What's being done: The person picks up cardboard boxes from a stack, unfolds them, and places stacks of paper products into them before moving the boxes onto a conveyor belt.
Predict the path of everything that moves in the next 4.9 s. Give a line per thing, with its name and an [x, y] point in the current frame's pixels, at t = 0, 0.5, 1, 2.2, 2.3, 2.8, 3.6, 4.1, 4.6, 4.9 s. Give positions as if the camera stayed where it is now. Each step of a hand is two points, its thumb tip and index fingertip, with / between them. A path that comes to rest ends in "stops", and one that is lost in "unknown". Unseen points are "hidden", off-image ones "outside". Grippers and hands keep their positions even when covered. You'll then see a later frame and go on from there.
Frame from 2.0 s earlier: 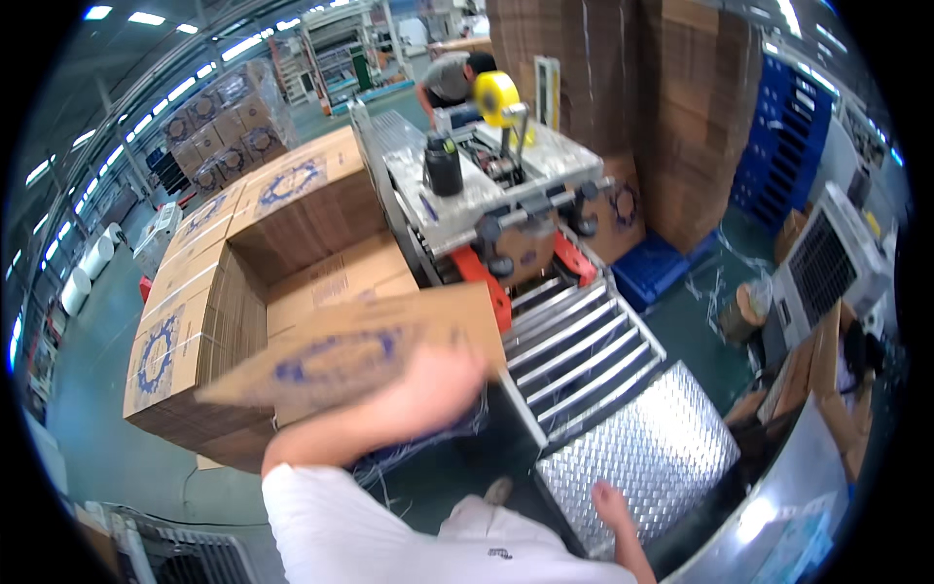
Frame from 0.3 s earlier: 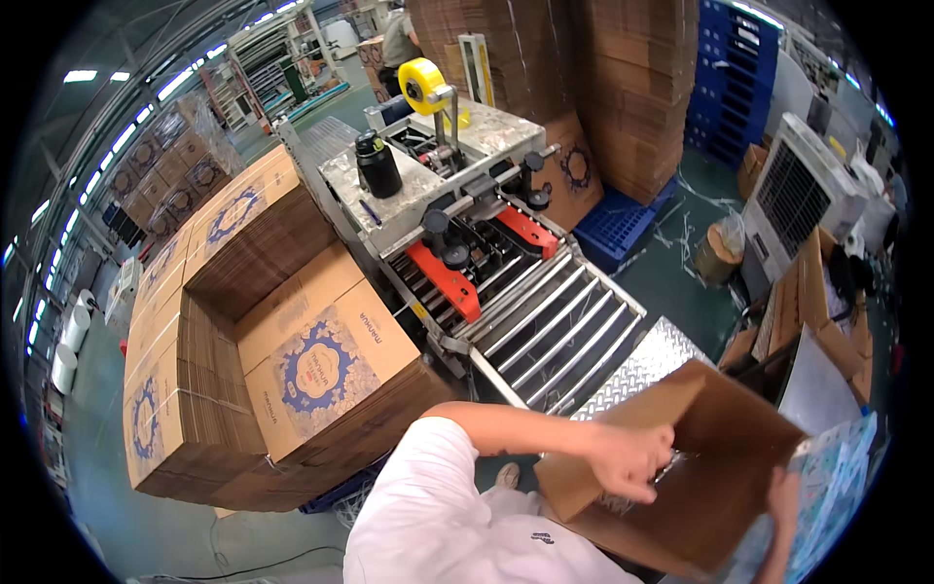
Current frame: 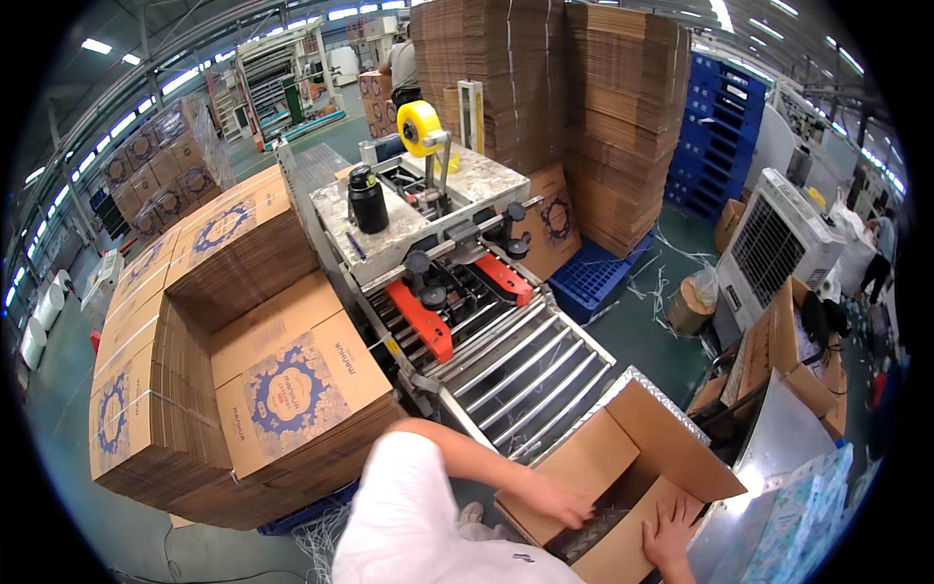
brown printed cardboard box: [620, 489] [589, 470] [594, 502] [569, 480] [564, 472] [597, 489] [652, 497] stops
blue floral tissue pack: hidden [780, 531] [780, 531] [780, 531] [780, 531] [780, 531] [769, 548] outside hidden hidden
blue floral tissue pack: hidden hidden hidden hidden hidden hidden hidden [815, 534] [776, 562] outside
left hand: [549, 524]/[567, 524] [535, 465]/[531, 475] [570, 435]/[563, 432] [530, 447]/[538, 435] [528, 443]/[536, 433] [587, 471]/[589, 449] [710, 572]/[747, 535] outside/[728, 578] [753, 564]/[787, 555] outside/[742, 559]
right hand: [644, 530]/[663, 506] [671, 489]/[676, 472] [699, 559]/[685, 554] [634, 525]/[657, 522] [611, 515]/[634, 528] [726, 516]/[738, 513] unknown

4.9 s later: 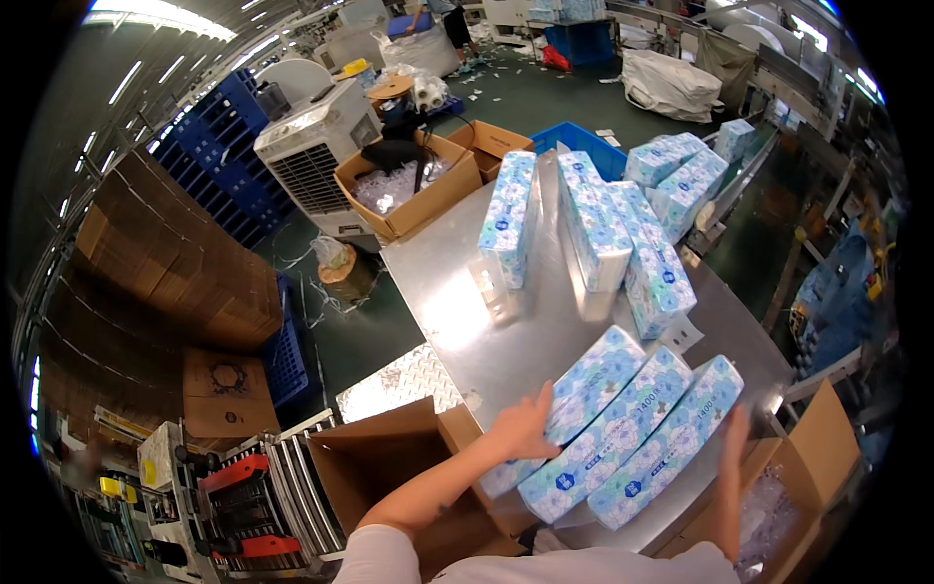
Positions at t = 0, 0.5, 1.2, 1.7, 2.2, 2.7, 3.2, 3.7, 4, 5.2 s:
brown printed cardboard box: [409, 482] [409, 482] [409, 482] [409, 482] [409, 482] [409, 482] [409, 494] [396, 509] stops
blue floral tissue pack: [606, 434] [543, 464] [333, 542] [360, 519] [386, 515] [410, 506] stops
blue floral tissue pack: [667, 441] [588, 468] [341, 534] [370, 503] [401, 505] [430, 498] stops
blue floral tissue pack: [569, 406] [500, 453] [326, 549] [354, 528] [371, 529] [385, 516] stops
blue floral tissue pack: [652, 255] [652, 255] [652, 255] [652, 255] [652, 255] [652, 255] [652, 255] [652, 255] [652, 255] [582, 350]
blue floral tissue pack: hidden hidden hidden hidden [638, 249] [638, 249] [638, 249] [638, 249] [638, 249] [624, 392]
clear plastic hooks: hidden hidden hidden hidden hidden hidden [686, 566] [608, 510] [386, 501] hidden
left hand: [552, 444]/[541, 381] [498, 470]/[479, 429] [358, 574]/[330, 555] [371, 514]/[358, 507] [405, 495]/[386, 483] [419, 472]/[409, 465] [466, 467]/[458, 464] [432, 515]/[441, 504] [382, 523]/[373, 507] [579, 434]/[564, 384]
right hand: [721, 395]/[714, 387] [618, 399]/[600, 401] [420, 503]/[407, 491] [377, 511]/[379, 493] [381, 500]/[379, 492] [723, 558]/[735, 555] [681, 567]/[684, 567] [620, 508]/[614, 506] [431, 516]/[425, 503] [634, 308]/[637, 284]

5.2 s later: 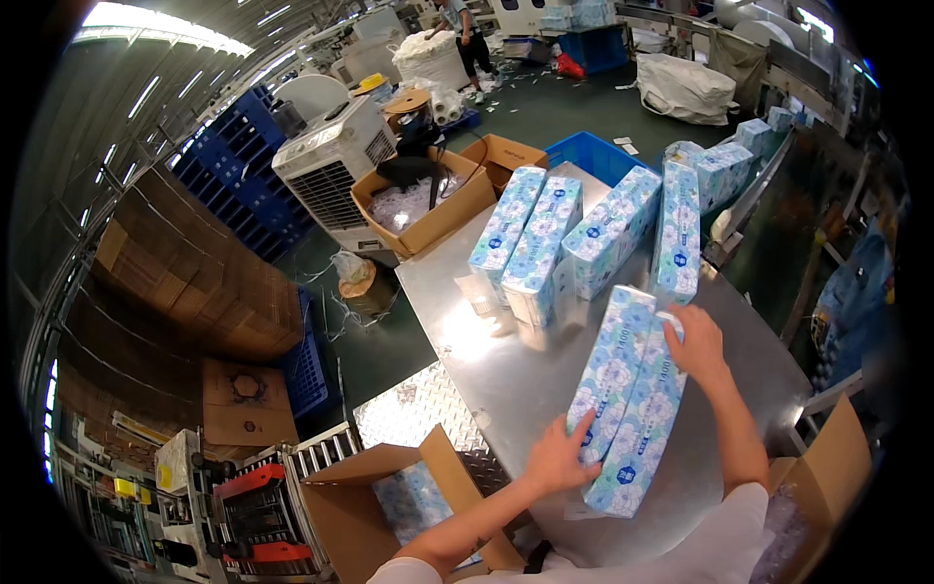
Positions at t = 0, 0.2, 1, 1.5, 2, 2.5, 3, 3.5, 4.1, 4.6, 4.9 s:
brown printed cardboard box: [401, 511] [401, 511] [401, 511] [401, 511] [401, 511] [401, 511] [401, 511] [401, 511] [416, 525] [421, 531] [399, 533]
blue floral tissue pack: [609, 372] [641, 407] [659, 457] [653, 454] [444, 548] [328, 552] [368, 549] [381, 542] [319, 559] stops
blue floral tissue pack: [644, 423] [675, 442] [718, 453] [700, 459] [602, 551] [384, 537] [420, 535] [434, 523] [390, 538] stops
blue floral tissue pack: [677, 231] [668, 258] [543, 459] [583, 469] [264, 573] [248, 573] [306, 560] [328, 558] [260, 571] stops
left hand: [593, 462]/[583, 410] [600, 491]/[617, 442] [615, 433]/[581, 385] [600, 451]/[586, 420] outside/[336, 520] [356, 560]/[321, 533] [371, 485]/[369, 485] [395, 483]/[375, 468] [427, 562]/[424, 538] [372, 471]/[369, 465] [369, 484]/[373, 487]
right hand: [662, 334]/[668, 309] [642, 281]/[647, 255] [756, 387]/[767, 367] [716, 460]/[717, 446] [512, 485]/[506, 467] [463, 509]/[460, 494] [373, 500]/[402, 472] [405, 494]/[402, 469] [401, 510]/[405, 484] [440, 522]/[430, 505] [493, 515]/[503, 499]

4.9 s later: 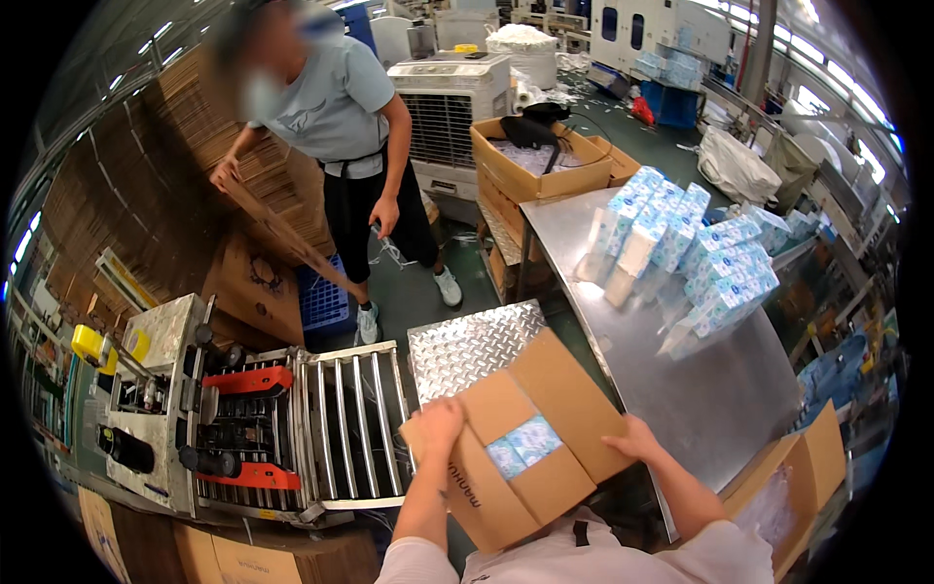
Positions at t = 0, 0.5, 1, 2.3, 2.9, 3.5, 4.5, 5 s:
brown printed cardboard box: [518, 445] [452, 458] [292, 432] [220, 438] [220, 438] [220, 438] hidden hidden
brown printed cardboard box: [241, 559] [241, 559] [241, 559] outside [218, 571] [424, 520] [585, 484] [580, 476]
left hand: [447, 401]/[441, 409] [385, 448]/[390, 455] [340, 408]/[319, 398] [305, 570]/[286, 558] outside [111, 509]/[147, 520] [495, 517]/[466, 519] [434, 572]/[470, 555]
right hand: [600, 434]/[608, 420] [536, 446]/[536, 432] [401, 420]/[413, 421] [557, 473]/[559, 468] [513, 485]/[512, 479] [544, 475]/[545, 439] [549, 454]/[551, 437] [554, 452]/[536, 431]

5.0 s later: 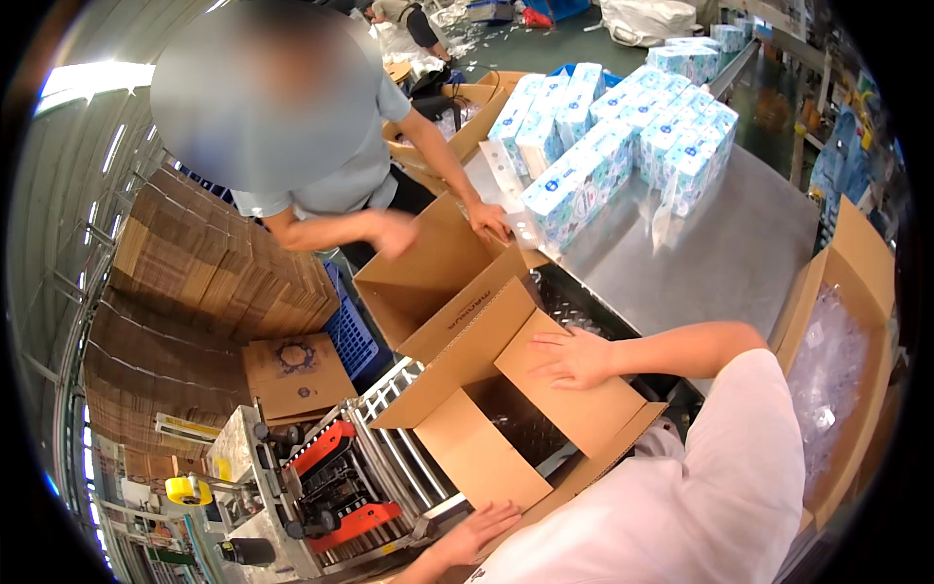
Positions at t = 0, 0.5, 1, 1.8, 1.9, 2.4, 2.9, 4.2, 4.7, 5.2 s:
brown printed cardboard box: [518, 416] [510, 439] [512, 395] [493, 419] [493, 419] [478, 449] [467, 459] [492, 402] [488, 412] [494, 413]
white plastic strap: hidden hidden hidden hidden hidden hidden hidden [477, 412] outside [546, 521]
left hand: [497, 534]/[520, 509] [454, 490]/[460, 484] [352, 483]/[371, 450] [408, 460]/[409, 471] [410, 471]/[411, 482] [403, 527]/[408, 532] [411, 560]/[414, 559] [527, 453]/[501, 451] outside outside
right hand: [557, 386]/[532, 374] [475, 408]/[472, 373] [569, 362]/[562, 335] [601, 346]/[590, 362] [593, 346]/[587, 363] [572, 332]/[565, 362] [556, 355]/[548, 370] [544, 376]/[509, 354] [550, 359]/[519, 339] [544, 361]/[514, 344]

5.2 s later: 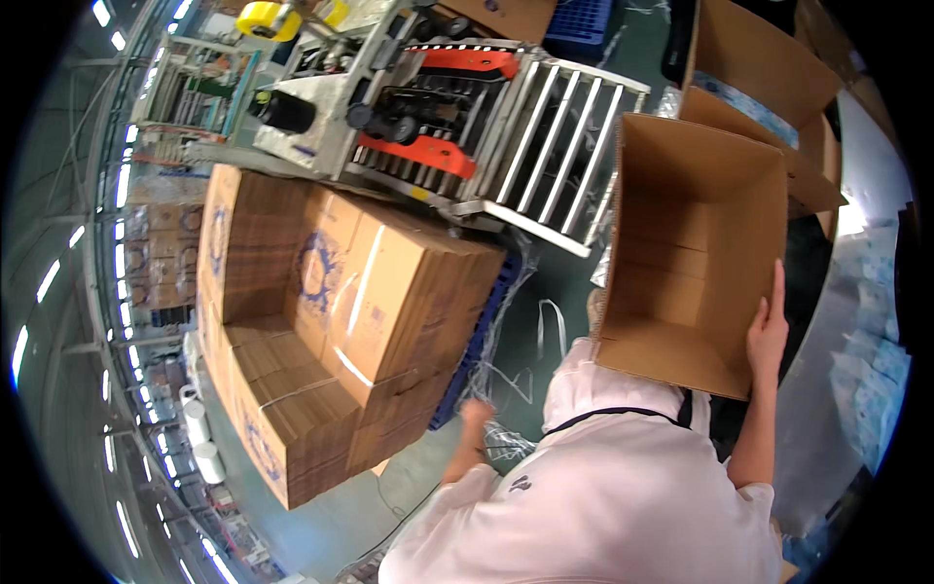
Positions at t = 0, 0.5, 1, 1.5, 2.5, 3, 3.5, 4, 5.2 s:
brown printed cardboard box: [689, 255] [685, 248] [673, 242] [716, 273] [770, 289] stops
pair of blue floral tissue packs: hidden hidden hidden hidden hidden [859, 425] [856, 433] [862, 414] [842, 320]
blue floral tissue pack: hidden hidden hidden hidden [853, 214] [811, 203] [805, 313] [771, 255] [641, 230]
left hand: [488, 403]/[481, 406] [590, 244]/[590, 216] [616, 241]/[619, 219] [682, 268]/[663, 239] [877, 252]/[891, 228] [858, 290]/[878, 247] [829, 395]/[855, 376] [863, 320]/[848, 313] [733, 307]/[732, 250]
right hand: [767, 300]/[780, 260] [768, 319]/[786, 289] [718, 324]/[728, 316] [844, 335]/[842, 332] [851, 372]/[852, 370] [856, 432]/[865, 444] [845, 450]/[852, 451] [860, 417]/[856, 394] [821, 309]/[816, 286]

